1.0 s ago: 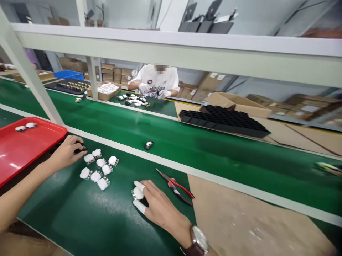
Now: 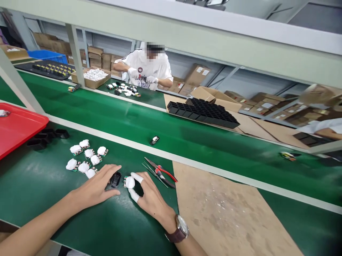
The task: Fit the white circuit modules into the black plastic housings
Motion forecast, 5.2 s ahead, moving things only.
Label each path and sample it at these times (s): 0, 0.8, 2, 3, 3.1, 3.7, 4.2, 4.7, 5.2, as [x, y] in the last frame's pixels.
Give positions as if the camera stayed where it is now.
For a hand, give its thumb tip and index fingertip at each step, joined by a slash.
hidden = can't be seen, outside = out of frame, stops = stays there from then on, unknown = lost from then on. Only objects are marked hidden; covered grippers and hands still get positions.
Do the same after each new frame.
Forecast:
white circuit module: [129, 183] [121, 185] [118, 187] [122, 185] stops
black plastic housing: [115, 179] [117, 184] [114, 189] [119, 186] stops
metal tweezers: [154, 174] [154, 174] [154, 174] [146, 179] [146, 179] [130, 185] [127, 185] [128, 184] [126, 182]
left hand: [117, 190]/[121, 167] [114, 191]/[124, 169] [116, 196]/[124, 168] [118, 190]/[126, 172] [118, 191]/[125, 172] [119, 190]/[120, 183] [119, 192]/[120, 179] stops
right hand: [133, 186]/[130, 173] [128, 191]/[122, 173] [121, 197]/[118, 189] [150, 184]/[143, 170] [150, 183]/[144, 170] [143, 195]/[135, 194] [137, 190]/[133, 196] [141, 190]/[136, 194] [137, 188]/[133, 197]

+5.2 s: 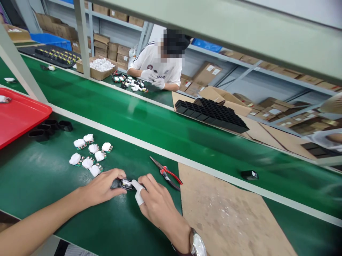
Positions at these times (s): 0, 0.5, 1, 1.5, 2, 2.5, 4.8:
white circuit module: [127, 183] [127, 184] [127, 183] [129, 185] [121, 184] [123, 179] [147, 132]
black plastic housing: [122, 184] [123, 185] [123, 183] [125, 186] [116, 184] [122, 181] [147, 133]
metal tweezers: [136, 184] [135, 185] [136, 185] [143, 179] [156, 179] stops
left hand: [123, 189]/[124, 178] [123, 189]/[124, 179] [122, 189]/[124, 180] [124, 190]/[129, 184] [124, 189]/[125, 179] [126, 185]/[126, 185] [7, 114]/outside
right hand: [144, 190]/[140, 198] [144, 191]/[140, 201] [143, 190]/[136, 192] [151, 184]/[142, 179] [132, 193]/[126, 182] [146, 186]/[143, 174] unknown

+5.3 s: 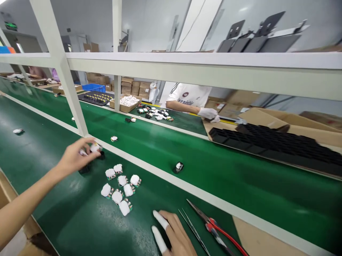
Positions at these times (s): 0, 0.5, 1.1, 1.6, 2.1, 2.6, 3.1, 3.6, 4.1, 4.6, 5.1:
white circuit module with yellow part: [95, 148] [166, 221] [151, 212] [148, 205] [168, 219] [176, 242] outside outside [176, 253] [178, 249] [169, 248]
white circuit module: [83, 152] hidden hidden hidden [143, 199] stops
white circuit module: [114, 139] [114, 139] [114, 139] [135, 149] [148, 187] stops
black plastic housing: [84, 169] [84, 169] [84, 169] [84, 169] [84, 169] [92, 172] [109, 187] [130, 206] [157, 230] [150, 225] [157, 235]
left hand: [98, 153]/[94, 141] [161, 231]/[169, 206] [147, 207]/[157, 191] [142, 154]/[143, 150] [142, 174]/[141, 164] [90, 179]/[84, 177] unknown
right hand: [161, 229]/[154, 213] [169, 217]/[159, 205] [155, 235]/[151, 209] [147, 203]/[148, 209] [170, 225]/[164, 212] [169, 249]/[165, 234] unknown

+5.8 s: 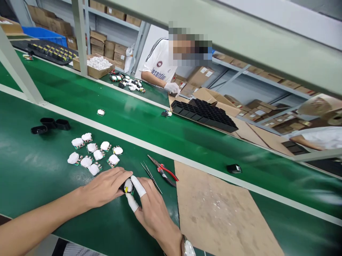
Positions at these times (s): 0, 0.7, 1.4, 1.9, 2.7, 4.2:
white circuit module with yellow part: [128, 186] [124, 188] [120, 182] [143, 166] [176, 143] [176, 143]
black plastic housing: [122, 186] [121, 189] [119, 184] [105, 116] [175, 144] [175, 144]
white circuit module: [101, 112] [101, 112] [101, 112] [101, 112] [132, 137] [143, 190]
black plastic housing: [63, 124] [63, 124] [63, 124] [63, 124] [66, 121] [124, 180]
left hand: [124, 186]/[132, 175] [124, 189]/[126, 189] [128, 189]/[126, 194] [109, 121]/[108, 122] [70, 127]/[73, 121] [120, 188]/[129, 169]
right hand: [135, 194]/[131, 174] [132, 192]/[126, 183] [136, 193]/[129, 182] [147, 184]/[141, 173] [133, 141]/[130, 137] [136, 194]/[132, 179]

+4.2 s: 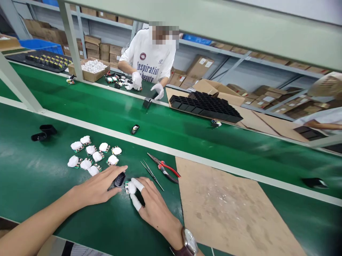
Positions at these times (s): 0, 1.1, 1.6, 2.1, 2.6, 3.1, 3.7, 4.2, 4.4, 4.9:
white circuit module: [116, 151] [116, 151] [116, 151] [116, 151] [116, 151] [116, 151] [131, 172] [133, 178] [135, 178] [134, 183]
white circuit module: [131, 188] [120, 186] [121, 189] [132, 183] [117, 119] [131, 130] stops
black plastic housing: [119, 180] [119, 186] [117, 192] [129, 185] [116, 120] [131, 131] stops
black plastic housing: [39, 137] [39, 137] [39, 137] [39, 137] [39, 137] [48, 133] [88, 168] [121, 179] [120, 179] [119, 182]
left hand: [119, 188]/[127, 168] [119, 191]/[129, 169] [120, 192]/[126, 189] [125, 189]/[123, 190] [111, 125]/[106, 125] [64, 136]/[59, 129] [93, 171]/[101, 160] [127, 195]/[130, 167] [122, 190]/[127, 167] [119, 189]/[125, 166]
right hand: [135, 193]/[130, 178] [130, 196]/[127, 174] [130, 195]/[124, 186] [137, 189]/[132, 177] [140, 188]/[133, 182] [136, 180]/[129, 169] [144, 180]/[132, 175] [140, 186]/[133, 177] [142, 184]/[139, 172] [137, 189]/[134, 177]

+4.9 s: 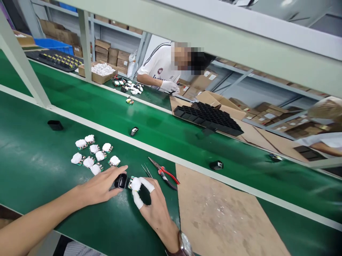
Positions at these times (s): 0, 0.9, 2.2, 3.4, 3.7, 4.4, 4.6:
metal tweezers: [148, 172] [148, 172] [138, 187] [139, 186] [138, 186] [142, 185] [146, 182]
white circuit module: [135, 184] [127, 185] [125, 188] [128, 186] stops
black plastic housing: [121, 181] [120, 182] [123, 187] [124, 186] [124, 185] [123, 187] [126, 187]
left hand: [120, 188]/[128, 167] [118, 189]/[129, 167] [124, 198]/[130, 173] [121, 191]/[133, 172] [121, 191]/[133, 172] [121, 189]/[131, 184] [122, 190]/[131, 187]
right hand: [138, 190]/[137, 178] [132, 192]/[128, 177] [150, 198]/[143, 202] [152, 193]/[147, 201] [150, 193]/[146, 201] [156, 192]/[148, 191] [159, 191]/[150, 185]

